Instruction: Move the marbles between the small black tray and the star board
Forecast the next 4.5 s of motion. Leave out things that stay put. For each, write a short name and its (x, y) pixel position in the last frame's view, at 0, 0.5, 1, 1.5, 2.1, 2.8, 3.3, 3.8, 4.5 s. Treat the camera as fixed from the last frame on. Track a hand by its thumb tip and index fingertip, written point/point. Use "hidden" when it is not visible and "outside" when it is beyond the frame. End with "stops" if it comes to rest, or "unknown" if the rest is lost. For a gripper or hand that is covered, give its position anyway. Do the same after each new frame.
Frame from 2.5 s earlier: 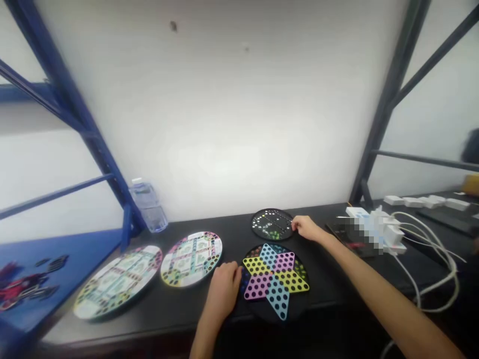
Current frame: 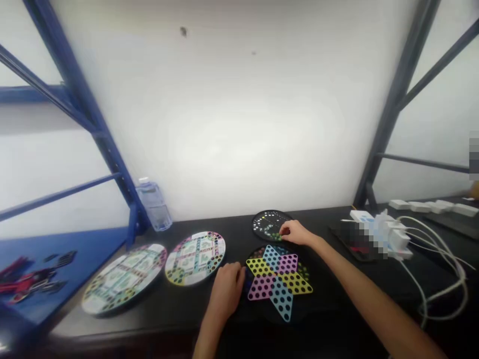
right hand: (283, 237)/(281, 236) (284, 235)/(283, 234) (293, 210)/(294, 215) (280, 233)/(277, 232) (289, 211)/(288, 214) (278, 238)/(280, 237) (287, 214)/(287, 219) (281, 215)/(284, 221) (275, 232)/(275, 232)

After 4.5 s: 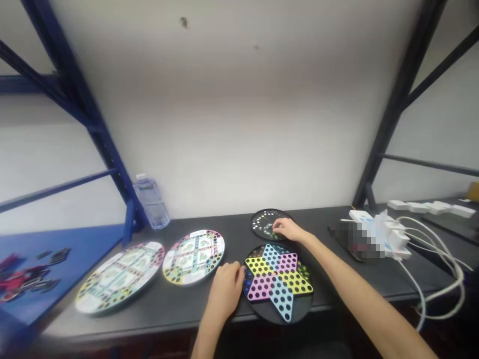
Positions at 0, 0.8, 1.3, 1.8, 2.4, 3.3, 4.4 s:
right hand: (275, 231)/(274, 231) (285, 212)/(285, 214) (280, 211)/(286, 222) (271, 231)/(274, 233) (276, 219)/(277, 223) (271, 227)/(279, 234) (282, 222)/(285, 230)

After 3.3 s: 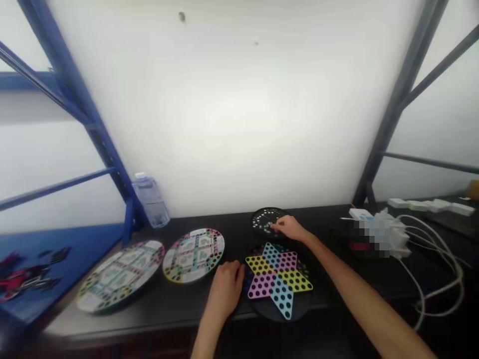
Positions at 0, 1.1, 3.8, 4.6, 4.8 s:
left hand: (242, 266)/(242, 279) (243, 266)/(242, 278) (244, 267)/(247, 254) stops
right hand: (272, 225)/(279, 233) (283, 220)/(286, 228) (279, 224)/(287, 238) stops

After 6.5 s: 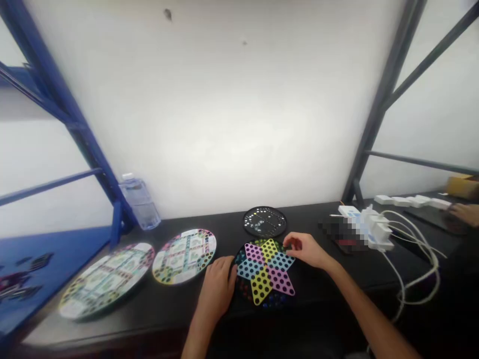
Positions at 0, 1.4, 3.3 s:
right hand: (289, 253)/(287, 248) (260, 231)/(262, 230) (261, 213)/(265, 217)

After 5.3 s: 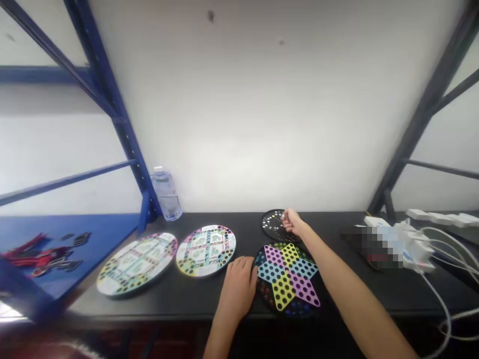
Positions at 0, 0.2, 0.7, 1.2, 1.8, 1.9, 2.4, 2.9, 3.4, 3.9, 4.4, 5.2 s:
right hand: (282, 211)/(283, 217) (283, 210)/(285, 216) (284, 211)/(287, 215) (272, 221)/(278, 225) (280, 216)/(283, 220) (288, 211)/(288, 216) (275, 219)/(278, 224) (273, 217)/(276, 220) (309, 221)/(315, 233) (304, 250)/(316, 270) (308, 249)/(318, 268) (310, 249)/(317, 268)

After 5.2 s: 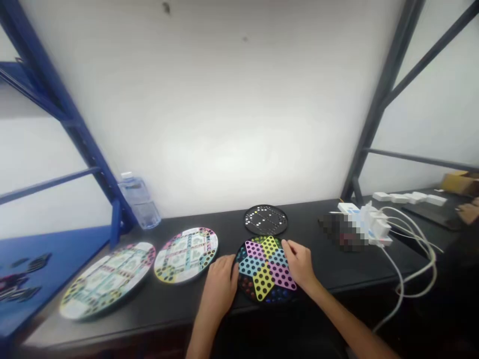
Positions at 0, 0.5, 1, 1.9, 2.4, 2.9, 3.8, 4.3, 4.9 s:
small round black tray: (266, 220) (266, 220) (266, 220) (266, 220) (266, 220) (266, 220) (265, 220) (265, 217) (256, 228)
left hand: (237, 265)/(239, 257) (237, 265)/(238, 256) (237, 265)/(239, 257) (236, 265)/(238, 256) (236, 264)/(238, 256) (237, 265)/(238, 256) (236, 265)/(238, 257) (236, 265)/(238, 257) (233, 254)/(232, 244)
right hand: (284, 242)/(292, 259) (285, 242)/(294, 259) (291, 235)/(294, 252) (298, 270)/(298, 260) (298, 270)/(299, 260) (297, 274)/(299, 262) (287, 235)/(281, 229) (289, 227)/(281, 226) (300, 205)/(292, 204)

